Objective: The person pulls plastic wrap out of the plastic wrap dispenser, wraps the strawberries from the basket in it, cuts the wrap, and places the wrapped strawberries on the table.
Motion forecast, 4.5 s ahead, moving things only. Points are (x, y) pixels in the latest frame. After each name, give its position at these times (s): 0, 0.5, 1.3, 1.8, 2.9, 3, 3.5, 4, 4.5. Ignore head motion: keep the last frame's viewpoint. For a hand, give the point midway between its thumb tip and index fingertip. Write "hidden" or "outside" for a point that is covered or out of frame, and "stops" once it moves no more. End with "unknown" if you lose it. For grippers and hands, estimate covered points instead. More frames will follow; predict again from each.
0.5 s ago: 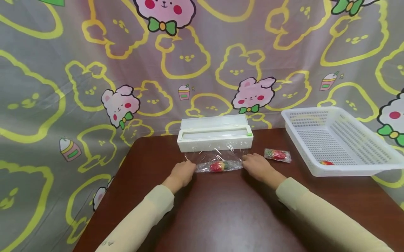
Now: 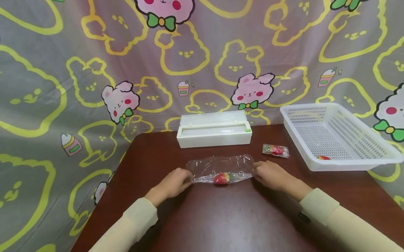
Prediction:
strawberry in plastic wrap: (222, 178) (222, 181) (223, 172) (222, 171) (221, 170) stops
left hand: (191, 183) (190, 184) (190, 174) (189, 167) (198, 175) (204, 176) (190, 180) (203, 178) (197, 174)
right hand: (257, 178) (257, 181) (257, 170) (256, 160) (251, 166) (246, 168) (254, 171) (244, 171) (248, 170)

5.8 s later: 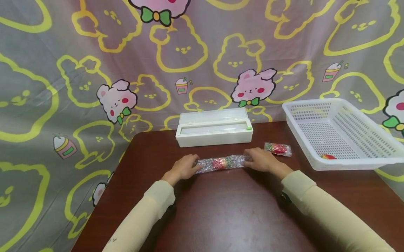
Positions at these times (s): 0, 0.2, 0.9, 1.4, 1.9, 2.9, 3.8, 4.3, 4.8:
left hand: (201, 163) (200, 163) (203, 160) (206, 170) (186, 171) (207, 160) (221, 160) stops
right hand: (243, 160) (244, 160) (237, 158) (238, 165) (249, 163) (220, 163) stops

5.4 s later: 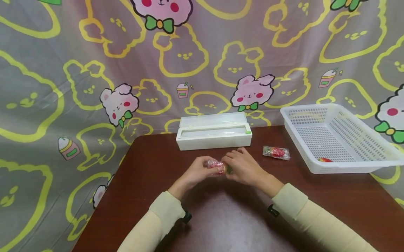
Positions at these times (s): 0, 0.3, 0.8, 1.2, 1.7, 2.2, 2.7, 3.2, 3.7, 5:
strawberry in plastic wrap: (217, 166) (217, 165) (217, 166) (218, 166) (219, 166) (219, 165) (219, 166) (218, 171) (221, 170) (222, 172)
right hand: (224, 171) (227, 164) (230, 162) (226, 164) (227, 164) (226, 166) (223, 170) (223, 174) (225, 172) (224, 175)

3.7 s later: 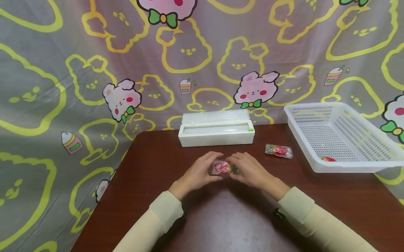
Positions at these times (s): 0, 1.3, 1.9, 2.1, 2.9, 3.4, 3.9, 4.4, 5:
strawberry in plastic wrap: (223, 167) (224, 171) (262, 158) (273, 157) (280, 158) (275, 159) (270, 159) stops
left hand: (223, 167) (225, 171) (240, 147) (250, 141) (251, 139) (232, 138) (189, 139) (193, 140) (197, 136)
right hand: (227, 170) (226, 173) (263, 161) (271, 161) (277, 155) (253, 141) (248, 140) (243, 138) (237, 131)

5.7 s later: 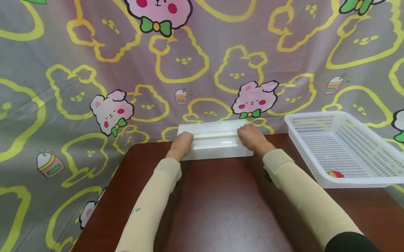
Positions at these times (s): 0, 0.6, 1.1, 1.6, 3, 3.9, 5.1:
clear plastic wrap sheet: hidden hidden hidden (214, 141) (216, 149) (218, 181) (221, 188)
left hand: (189, 142) (184, 141) (180, 139) (181, 138) (165, 158) (173, 209) (183, 230)
right hand: (240, 136) (243, 137) (243, 135) (246, 135) (269, 151) (268, 198) (266, 219)

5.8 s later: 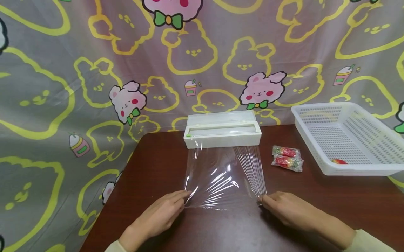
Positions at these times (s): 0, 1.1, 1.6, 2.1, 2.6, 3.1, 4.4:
left hand: (184, 209) (186, 218) (188, 215) (216, 157) (208, 162) (199, 166) (212, 176)
right hand: (263, 208) (266, 218) (270, 219) (224, 160) (233, 161) (247, 163) (324, 132)

